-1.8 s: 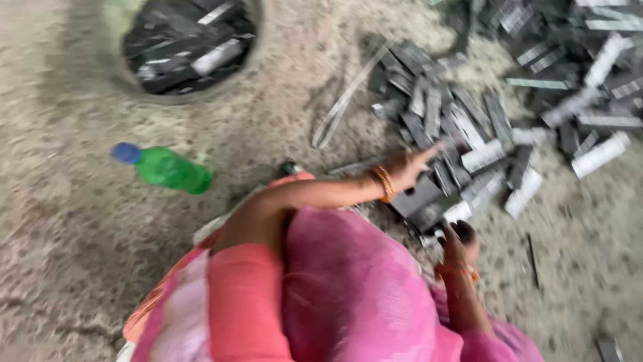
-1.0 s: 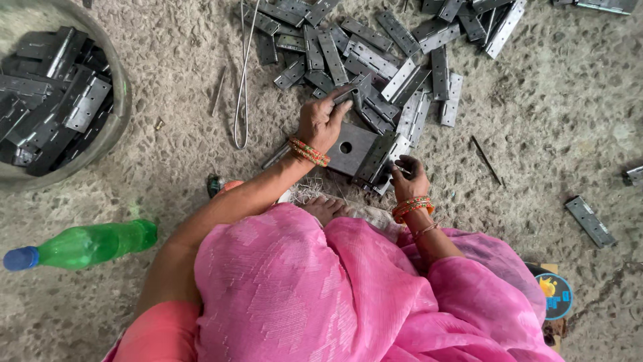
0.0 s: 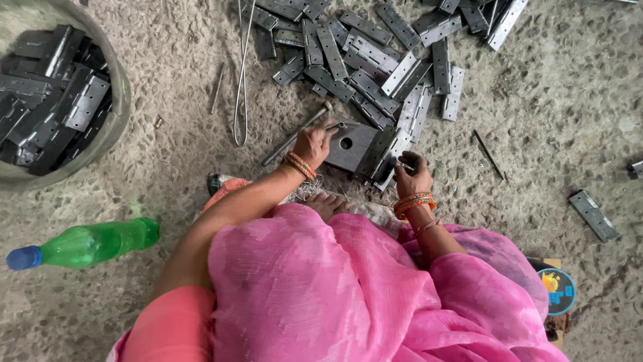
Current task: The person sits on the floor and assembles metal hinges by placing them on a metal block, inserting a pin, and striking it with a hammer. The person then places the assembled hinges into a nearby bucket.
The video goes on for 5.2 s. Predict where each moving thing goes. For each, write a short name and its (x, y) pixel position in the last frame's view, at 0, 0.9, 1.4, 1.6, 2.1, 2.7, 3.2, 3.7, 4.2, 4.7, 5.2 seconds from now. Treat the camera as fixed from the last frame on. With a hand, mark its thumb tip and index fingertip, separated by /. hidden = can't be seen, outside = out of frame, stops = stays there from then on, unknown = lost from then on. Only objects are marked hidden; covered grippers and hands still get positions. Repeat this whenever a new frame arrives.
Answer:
bolt-shaped metal hammer: (294, 136) (294, 136) (294, 136) (294, 136) (294, 136) (294, 136) (294, 136) (294, 136) (303, 130) (307, 124) (366, 104)
stack of metal hinges: (384, 157) (384, 157) (384, 157) (387, 162) (390, 169) (394, 179) (383, 154) (375, 158) (381, 153) (387, 153) (389, 148)
steel hinge: (336, 128) (347, 116) (371, 149) hidden hidden hidden hidden hidden hidden hidden hidden
left hand: (339, 120)/(343, 106) (340, 122)/(338, 111) (376, 149)/(369, 144) (371, 168)/(372, 150) (372, 173)/(375, 156) (383, 182)/(378, 164) (360, 165)/(360, 141) (347, 165)/(359, 137) (277, 149)/(279, 139) (297, 138)/(290, 133) (342, 139)/(338, 126)
right hand: (397, 164)/(405, 156) (405, 168)/(413, 160) (409, 165)/(416, 163) (408, 162)/(404, 164) (399, 157)/(402, 175) (386, 169)/(396, 174) (365, 164)/(383, 149) (361, 168)/(371, 144) (371, 161)/(382, 139) (381, 159)/(393, 138) (384, 155)/(394, 135)

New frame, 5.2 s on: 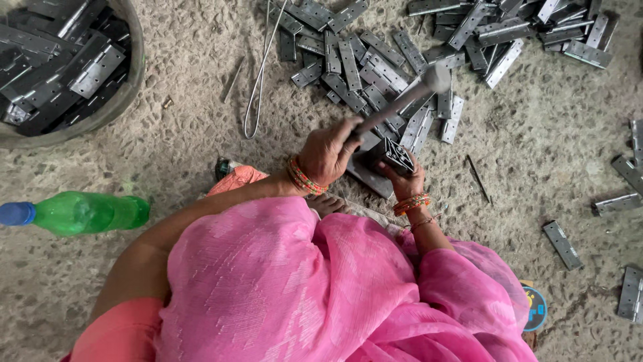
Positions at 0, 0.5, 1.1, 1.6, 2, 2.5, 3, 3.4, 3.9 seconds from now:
bolt-shaped metal hammer: (392, 107) (383, 135) (383, 167) (380, 165) (381, 146) (391, 115) (394, 140) (382, 161) (384, 166)
left hand: (359, 138)/(357, 126) (359, 154)/(352, 153) (359, 179)/(356, 170) (358, 174)/(355, 165) (356, 157)/(352, 148) (357, 145)/(356, 135) (366, 159)/(362, 151) (361, 173)/(354, 167) (365, 179)/(358, 172)

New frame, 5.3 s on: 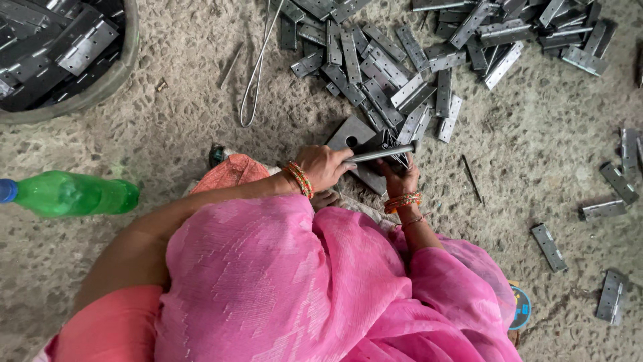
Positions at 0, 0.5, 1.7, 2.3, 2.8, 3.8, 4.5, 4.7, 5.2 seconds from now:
bolt-shaped metal hammer: (379, 154) (372, 146) (382, 152) (376, 145) (400, 132) (387, 123) (315, 105) (290, 105) (286, 111)
stack of metal hinges: (392, 150) (392, 153) (392, 151) (391, 151) (392, 156) (392, 152) (384, 153) (381, 153) (372, 153)
left hand: (357, 166)/(351, 155) (349, 158)/(344, 148) (358, 167)/(345, 162) (355, 159)/(344, 155) (365, 155)/(355, 151) (356, 147)/(344, 147) (301, 117)/(292, 127) (279, 126)/(268, 124) (334, 148)/(356, 122)
right hand: (379, 160)/(388, 148) (380, 161)/(392, 145) (380, 162)/(388, 150) (381, 162)/(393, 145) (381, 162)/(391, 147) (382, 161)/(393, 146) (375, 161)/(387, 145) (372, 162)/(385, 146) (366, 165)/(380, 145)

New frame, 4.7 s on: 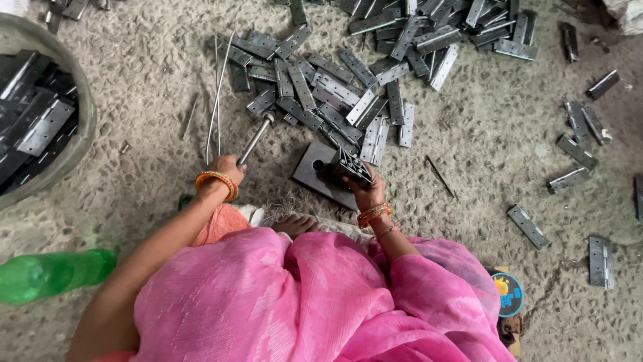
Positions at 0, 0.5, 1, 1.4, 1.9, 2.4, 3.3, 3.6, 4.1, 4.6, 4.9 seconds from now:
stack of metal hinges: (352, 168) (343, 170) (344, 171) (339, 180) (336, 183) (338, 178) (214, 99) (6, 87) (9, 110) hidden hidden
left hand: (249, 162)/(238, 163) (305, 172)/(321, 144) (338, 184)/(340, 157) (336, 190)/(321, 169) (333, 189)/(326, 174) (329, 204)/(323, 187) (209, 114)/(205, 111) (10, 67)/(34, 76) (205, 88)/(203, 93) (313, 166)/(311, 162) (339, 140)/(333, 133)
right hand: (344, 179)/(353, 162) (339, 183)/(347, 161) (342, 184)/(345, 177) (344, 182)/(344, 189) (346, 179)/(342, 191) (351, 185)/(351, 199) (349, 170)/(337, 166) (353, 167)/(341, 160) (417, 142)/(402, 129) (450, 155)/(444, 147) (426, 163)/(420, 159)

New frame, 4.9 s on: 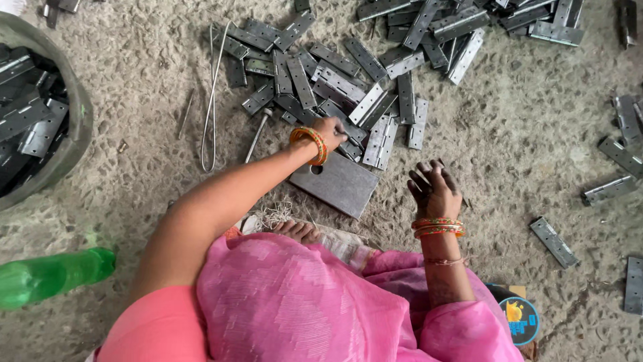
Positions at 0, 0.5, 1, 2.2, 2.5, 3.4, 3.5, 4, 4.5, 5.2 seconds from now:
steel hinge: (372, 107) (371, 108) (351, 168) (342, 199) (342, 199) (342, 199) (342, 199) hidden hidden hidden
steel hinge: (381, 142) (381, 142) (381, 142) (381, 142) (385, 141) (371, 165) (362, 173) (356, 177) stops
left hand: (348, 137)/(342, 129) (355, 119)/(350, 110) (334, 181)/(334, 175) (368, 148)/(358, 133) (374, 148)/(360, 135) (357, 163)/(355, 160) (353, 171)/(348, 166) (328, 164)/(326, 158) (328, 132)/(337, 121) (322, 130)/(327, 127)
right hand: (439, 168)/(433, 162) (400, 173)/(396, 167) (358, 182)/(358, 182) (351, 199)/(363, 192) (351, 199)/(357, 192) (381, 175)/(375, 172) (371, 174)/(371, 170) (363, 189)/(368, 181) stops

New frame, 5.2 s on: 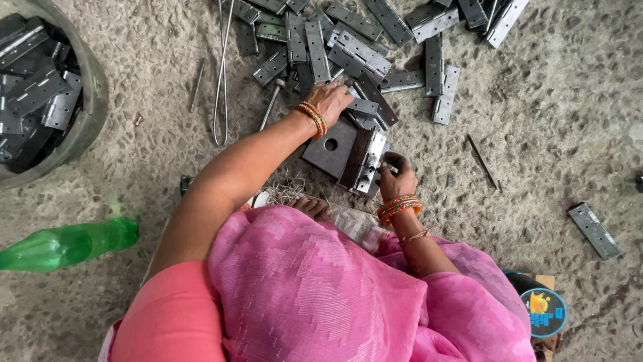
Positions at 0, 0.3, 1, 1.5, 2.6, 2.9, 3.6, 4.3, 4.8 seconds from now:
steel hinge: (360, 105) (364, 118) (352, 160) (344, 159) (350, 157) stops
steel hinge: (364, 121) (364, 121) (364, 121) (364, 121) (345, 96) (330, 89) (353, 171) (331, 183) (333, 170)
left hand: (341, 101)/(346, 98) (345, 123)/(347, 124) (344, 156)/(342, 145) (336, 138)/(334, 126) (324, 96)/(323, 92) (323, 111)/(318, 98) (342, 168)/(341, 153) (337, 164)/(339, 159) (323, 154)/(326, 153)
right hand: (383, 162)/(387, 156) (384, 158)/(388, 154) (373, 166)/(381, 154) (369, 169)/(376, 161) (366, 166)/(374, 158) (366, 161)/(373, 151) (358, 148)/(360, 145) (356, 157)/(362, 140) (356, 164)/(355, 161)

